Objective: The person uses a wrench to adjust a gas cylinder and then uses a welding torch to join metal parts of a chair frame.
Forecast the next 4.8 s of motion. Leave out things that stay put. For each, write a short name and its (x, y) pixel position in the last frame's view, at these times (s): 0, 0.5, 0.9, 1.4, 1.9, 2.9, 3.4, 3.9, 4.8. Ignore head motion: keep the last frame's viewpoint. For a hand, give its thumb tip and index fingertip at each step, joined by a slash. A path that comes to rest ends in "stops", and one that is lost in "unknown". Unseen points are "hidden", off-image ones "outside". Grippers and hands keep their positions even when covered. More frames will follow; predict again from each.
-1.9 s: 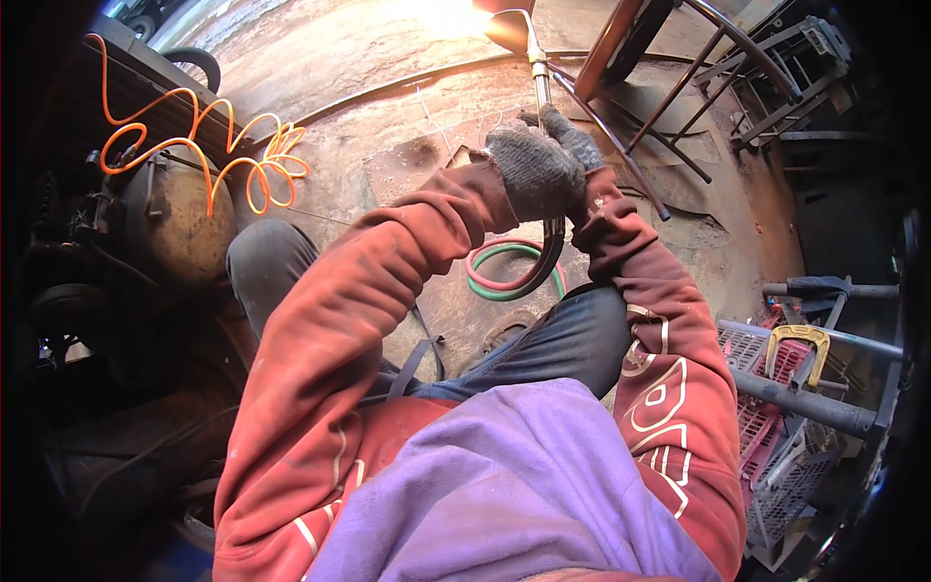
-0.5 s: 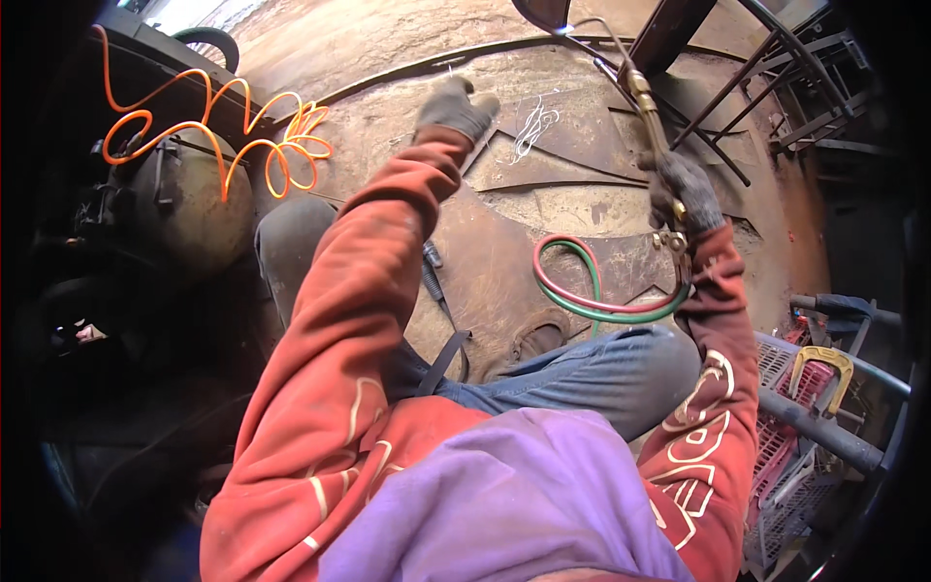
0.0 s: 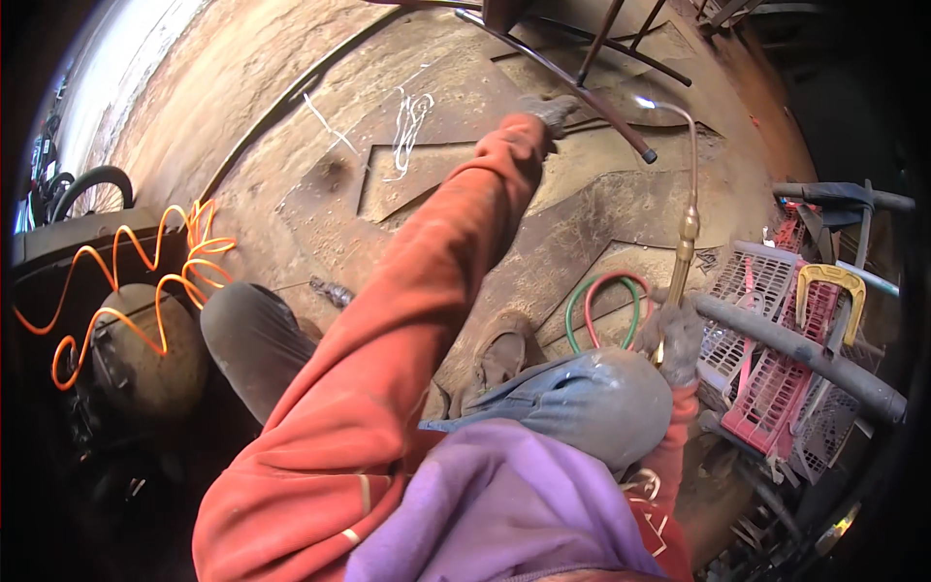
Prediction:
brass gas welding torch with hoses: (687, 237) (678, 261) (626, 199) (672, 210) (697, 208) (733, 217) (684, 212) (639, 210) (613, 203)
thin filler wire: (330, 124) (330, 124) (330, 124) (341, 112) (358, 107) (393, 100) (410, 98) (495, 106) (536, 104)
bundle of looped white wire: (410, 124) (410, 124) (398, 138) (398, 135) (418, 142) (483, 167) stops
left hand: (567, 132)/(566, 114) (445, 146)/(387, 125) (378, 170)/(365, 165) (369, 173)/(359, 171) (185, 103)/(185, 107) (380, 140)/(360, 152) (387, 137)/(386, 133) (464, 114)/(479, 106) (485, 132)/(510, 112)
right hand: (668, 306)/(651, 295) (656, 322)/(645, 310) (619, 252)/(604, 246) (650, 254)/(634, 247) (677, 250)/(661, 243) (734, 276)/(711, 270) (686, 257)/(659, 250) (652, 253)/(629, 252) (632, 245)/(613, 255)

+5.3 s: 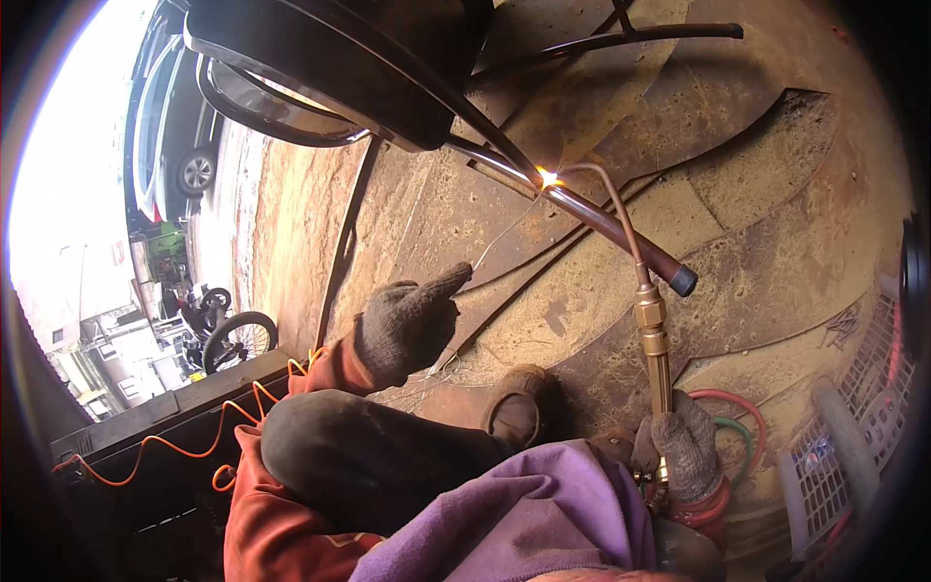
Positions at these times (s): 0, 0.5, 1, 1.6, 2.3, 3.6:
brass gas welding torch with hoses: (653, 335) (648, 336) (694, 330) (646, 336) stops
right hand: (661, 416)/(651, 418) (660, 417)/(650, 421) (688, 414)/(663, 396) (654, 418)/(643, 416) (653, 416)/(638, 411) (649, 419)/(635, 412)

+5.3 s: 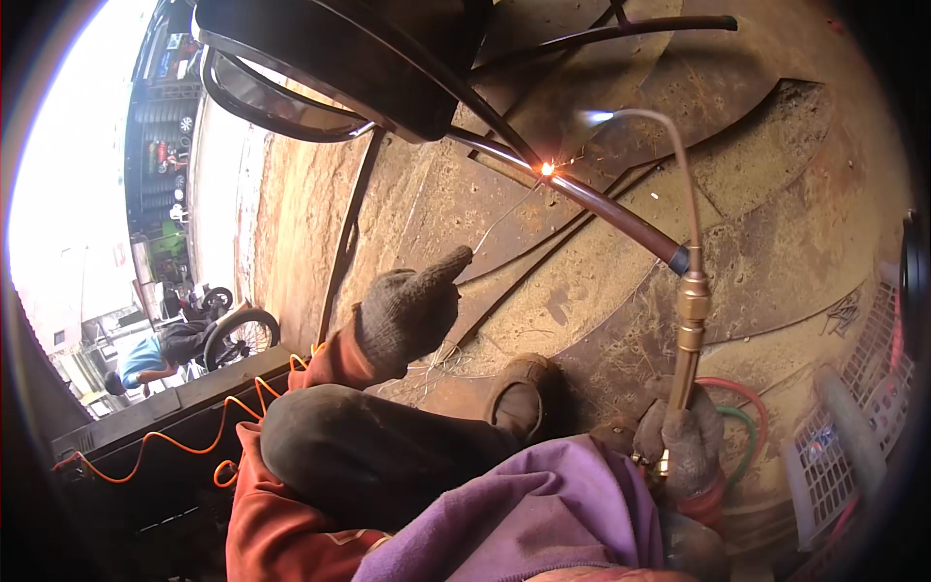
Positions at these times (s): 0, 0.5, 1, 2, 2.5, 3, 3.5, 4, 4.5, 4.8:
brass gas welding torch with hoses: (691, 326) (645, 321) (641, 321) (664, 322) (650, 320) (662, 319) (665, 326) (649, 326) (734, 317) (723, 322)
left hand: (449, 304)/(469, 253) (447, 302)/(470, 252) (451, 302)/(467, 253) (454, 294)/(472, 253) (452, 293)/(470, 251) (451, 291)/(468, 251) (451, 284)/(464, 249) (446, 283)/(464, 248) (440, 287)/(455, 251) (449, 283)/(465, 250)
right hand: (671, 411)/(651, 398) (650, 404)/(639, 394) (649, 403)/(637, 396) (660, 405)/(648, 399) (650, 401)/(641, 400) (656, 402)/(644, 379) (654, 412)/(644, 391) (646, 407)/(638, 397) (699, 406)/(683, 374) (693, 410)/(678, 379)

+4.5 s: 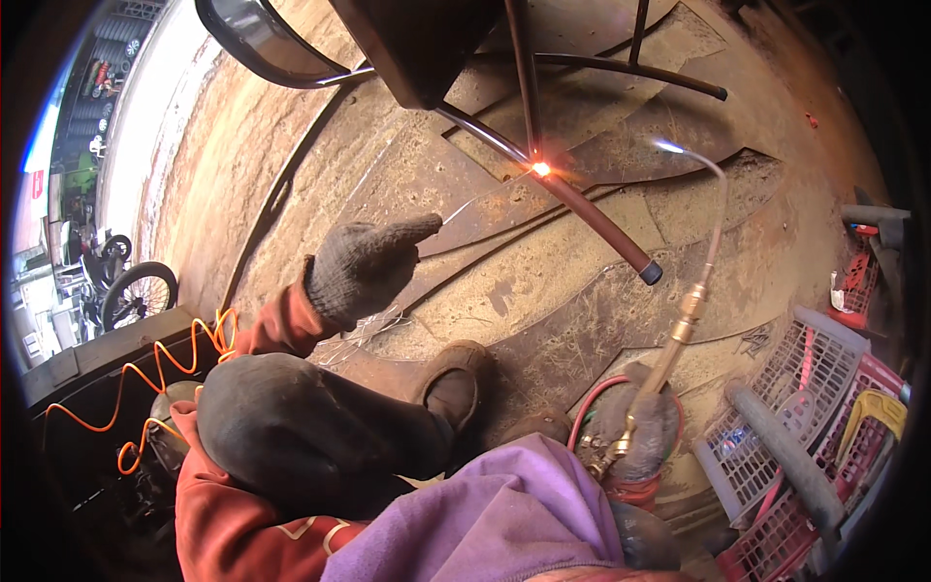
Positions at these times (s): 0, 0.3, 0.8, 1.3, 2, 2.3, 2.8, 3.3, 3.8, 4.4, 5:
brass gas welding torch with hoses: (684, 326) (672, 329) (606, 328) (599, 327) (772, 329) (802, 386) (771, 408) (770, 420) (769, 430) (767, 398) (766, 396)
thin filler wire: (471, 202) (479, 205) (483, 201) (489, 199) (468, 185) (458, 178) stops
left hand: (408, 259)/(435, 225) (413, 258)/(440, 225) (415, 254)/(444, 223) (419, 254)/(448, 223) (436, 242)/(450, 199) (657, 442)/(696, 425) (637, 495)/(651, 484) (673, 514)/(676, 545) (611, 520)/(648, 520) (620, 504)/(656, 501) (617, 496)/(642, 494)
right hand: (651, 397)/(633, 370) (645, 401)/(626, 375) (599, 401)/(587, 379) (597, 398)/(585, 380) (748, 387)/(725, 354) (772, 426)/(760, 386) (719, 447)/(705, 417) (712, 439)/(692, 406) (737, 447)/(725, 412) (715, 427)/(708, 401) (719, 435)/(705, 395)

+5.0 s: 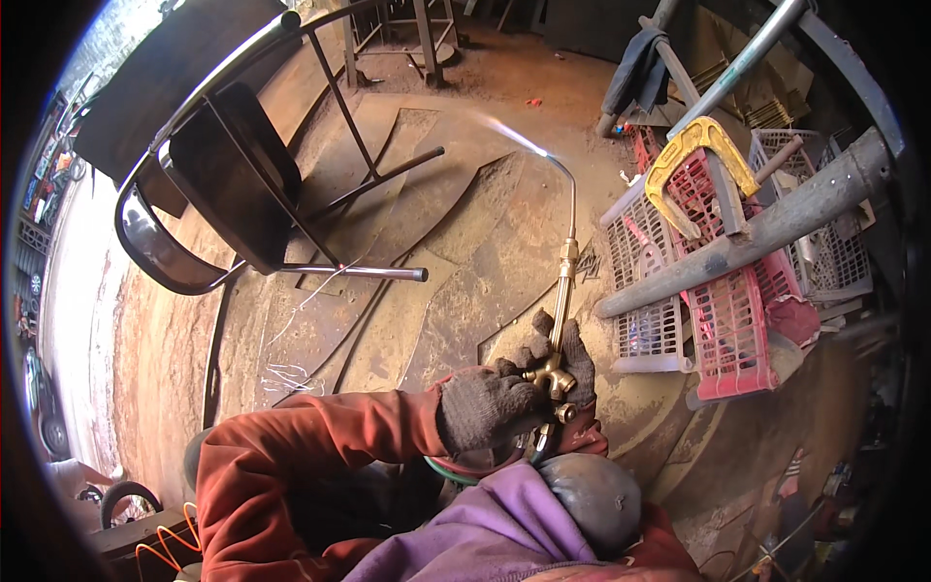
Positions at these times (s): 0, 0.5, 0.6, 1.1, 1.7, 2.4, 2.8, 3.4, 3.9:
brass gas welding torch with hoses: (566, 272) (568, 274) (569, 274) (578, 280) hidden hidden (538, 290) (453, 320) (440, 331)
thin filler wire: (305, 301) (305, 301) (305, 301) (305, 301) (305, 301) (305, 301) (343, 284) (326, 306) (328, 300)
left hand: (527, 420)/(543, 402) (529, 418)/(543, 408) (529, 418)/(545, 407) (536, 426)/(553, 411) (387, 445)/(376, 430) (289, 330)/(291, 308) (325, 323)/(317, 299) (313, 346)/(317, 321) (309, 346)/(313, 324)
right hand: (576, 328)/(535, 315) (575, 329)/(533, 317) (575, 329)/(535, 318) (586, 334)/(547, 325) (585, 303)/(549, 306) (606, 314)/(574, 318) (553, 341)/(541, 343) (473, 354)/(462, 361) (463, 361)/(453, 372)

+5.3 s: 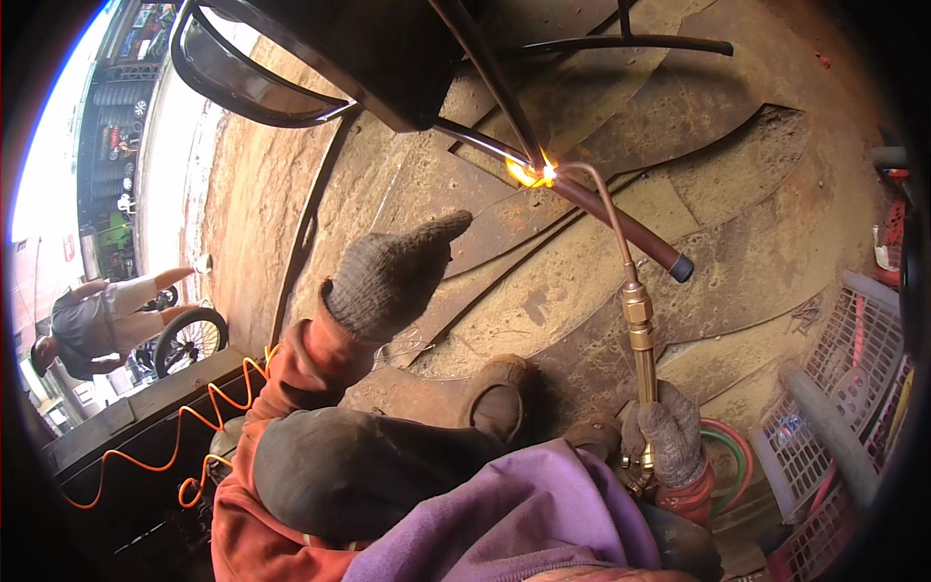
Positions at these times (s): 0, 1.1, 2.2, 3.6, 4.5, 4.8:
brass gas welding torch with hoses: (640, 329) (639, 331) (641, 329) (700, 322) (639, 330) (639, 331)
right hand: (647, 408)/(631, 398) (647, 407)/(633, 399) (647, 409)/(637, 397) (686, 402)/(662, 376) (641, 408)/(628, 400) (642, 409)/(628, 404)

